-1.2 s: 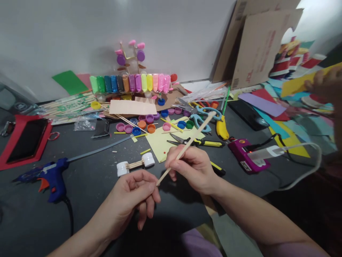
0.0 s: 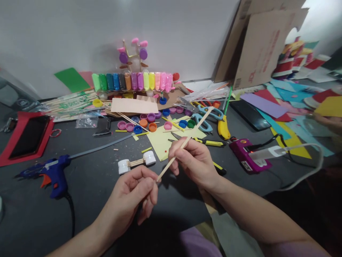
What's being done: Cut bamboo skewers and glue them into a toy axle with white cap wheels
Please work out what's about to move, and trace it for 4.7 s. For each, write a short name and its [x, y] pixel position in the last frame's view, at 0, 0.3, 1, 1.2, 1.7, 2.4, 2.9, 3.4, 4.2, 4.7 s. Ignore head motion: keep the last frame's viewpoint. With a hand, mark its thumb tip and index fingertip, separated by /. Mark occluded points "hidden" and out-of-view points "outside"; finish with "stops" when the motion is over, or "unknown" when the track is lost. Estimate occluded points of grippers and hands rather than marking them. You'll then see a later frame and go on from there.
long bamboo stick: [185, 143] [182, 145] [176, 147] [189, 145] [168, 158] [184, 148] [178, 149] [195, 155] [175, 149] [175, 150]
left hand: [157, 175]/[157, 182] [159, 177]/[153, 188] [158, 179]/[152, 187] [156, 176]/[151, 187] [152, 185]/[153, 198] [157, 179]/[148, 187] [152, 175]/[149, 181] [153, 173]/[146, 182] [155, 176]/[155, 189] [154, 176]/[156, 189]
right hand: [176, 150]/[171, 156] [174, 150]/[169, 157] [172, 149]/[169, 155] [174, 152]/[169, 156] [169, 150]/[165, 158] [176, 155]/[169, 158] [173, 150]/[167, 154] [169, 163]/[163, 165] [169, 149]/[167, 157] [169, 149]/[167, 157]

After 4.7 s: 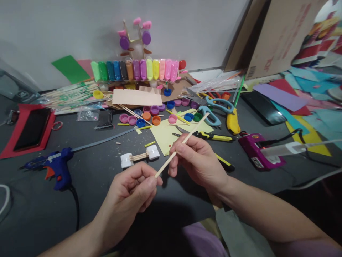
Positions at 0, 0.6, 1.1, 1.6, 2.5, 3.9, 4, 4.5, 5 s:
long bamboo stick: [182, 145] [185, 145] [180, 146] [183, 146] [189, 142] [167, 160] [166, 161] [163, 165] [130, 138]
left hand: [159, 173]/[160, 186] [154, 173]/[156, 185] [152, 173]/[158, 184] [150, 174]/[151, 188] [109, 135]/[119, 122] [174, 180]/[174, 194] [175, 180]/[171, 190] [173, 180]/[169, 188] [142, 161]/[147, 165]
right hand: [175, 144]/[173, 153] [176, 147]/[173, 154] [175, 145]/[172, 153] [177, 147]/[173, 153] [185, 141]/[180, 148] [159, 169]/[167, 177] [156, 171]/[166, 179] [174, 160]/[180, 165] [213, 156]/[211, 136]

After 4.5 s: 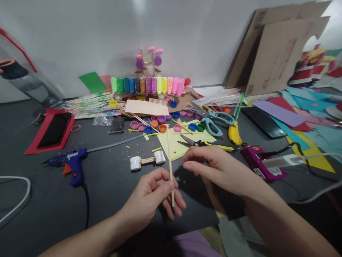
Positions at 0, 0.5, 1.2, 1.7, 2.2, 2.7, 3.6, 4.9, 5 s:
long bamboo stick: [170, 166] [145, 140] [158, 141] [163, 147] [165, 147] [168, 148] [172, 141] [174, 110] [173, 111]
black and yellow snips: [203, 145] [205, 151] [208, 151] [200, 180] [196, 178] [196, 179] [193, 178] [205, 160] [205, 160]
left hand: [180, 178]/[176, 187] [154, 160]/[158, 165] [163, 167]/[169, 173] [160, 166]/[167, 178] [159, 165]/[169, 176] [160, 165]/[169, 175] [164, 166]/[159, 177] [159, 114]/[158, 121] [159, 114]/[157, 120]
right hand: [181, 162]/[186, 168] [216, 165]/[213, 146] [220, 164]/[211, 147] [215, 194]/[193, 173] [207, 192]/[188, 172] [207, 191]/[188, 170] [204, 192]/[186, 173] [214, 169]/[207, 153] [214, 169]/[207, 153]

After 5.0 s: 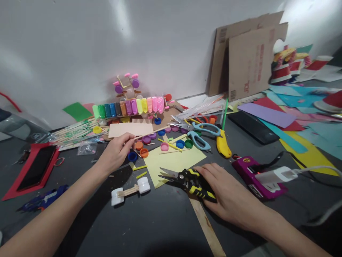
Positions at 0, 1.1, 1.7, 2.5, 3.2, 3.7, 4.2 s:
long bamboo stick: [151, 133] [120, 146] [130, 147] [130, 148] [136, 142] stops
black and yellow snips: [190, 183] [155, 167] [155, 168] [157, 171] stops
left hand: [135, 139]/[136, 144] [119, 162]/[119, 166] [123, 165]/[126, 168] [124, 166]/[129, 170] [124, 168]/[123, 176] [122, 169]/[123, 178] [126, 170]/[124, 176]
right hand: [203, 192]/[193, 173] [163, 181]/[154, 165] [160, 183]/[153, 173] [162, 184]/[154, 171] [163, 186]/[153, 168] [160, 188]/[154, 170] [162, 186]/[154, 174]

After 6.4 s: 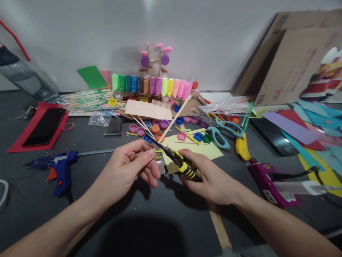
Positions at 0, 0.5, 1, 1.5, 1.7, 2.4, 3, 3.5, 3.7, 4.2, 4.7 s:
long bamboo stick: [172, 123] [170, 115] [190, 133] [198, 164] [197, 159] [186, 142] [178, 130] stops
black and yellow snips: [179, 161] [189, 158] [190, 153] [203, 152] [203, 152] [203, 152] [199, 160] [198, 158] [200, 159] [218, 164] [197, 168]
short bamboo piece: hidden hidden hidden hidden [163, 161] [151, 144] [151, 145] [154, 159] [158, 162] [159, 165] [155, 163]
left hand: [158, 149]/[155, 160] [152, 144]/[151, 154] [148, 153]/[151, 157] [165, 175]/[165, 180] [161, 168]/[160, 180] [146, 147]/[150, 147] [147, 146]/[151, 146] [146, 156]/[155, 166] [154, 159]/[162, 166] [156, 162]/[166, 171] [157, 159]/[166, 163]
right hand: [183, 177]/[173, 160] [190, 173]/[183, 145] [196, 162]/[197, 150] [179, 168]/[175, 170] [178, 164]/[176, 169] [176, 131]/[169, 133] [209, 169]/[199, 151] [210, 172]/[198, 150] [211, 173]/[198, 153] [209, 172]/[200, 150] [193, 179]/[183, 156]

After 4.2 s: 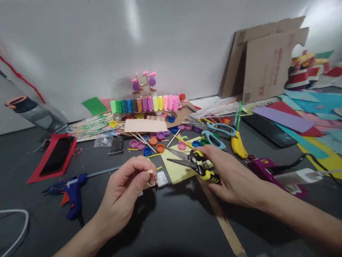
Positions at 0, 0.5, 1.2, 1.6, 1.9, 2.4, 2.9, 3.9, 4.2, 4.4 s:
black and yellow snips: [199, 165] [180, 171] [182, 171] [183, 173] [186, 171] [187, 174] stops
short bamboo piece: [150, 173] [148, 172] [152, 174] [154, 170] stops
left hand: [147, 171]/[155, 177] [149, 169]/[157, 171] [153, 172]/[162, 173] [153, 169]/[161, 170] [156, 169]/[164, 174] [156, 169]/[161, 182] [157, 168]/[162, 180] [154, 169]/[160, 182] [157, 170]/[162, 181] [155, 167]/[160, 181]
right hand: [204, 174]/[192, 155] [190, 184]/[176, 163] [196, 183]/[180, 168] [192, 185]/[179, 167] [197, 180]/[184, 169] [192, 185]/[180, 168] [197, 184]/[183, 170] [193, 187]/[180, 172] [199, 186]/[186, 176] [195, 185]/[183, 173]

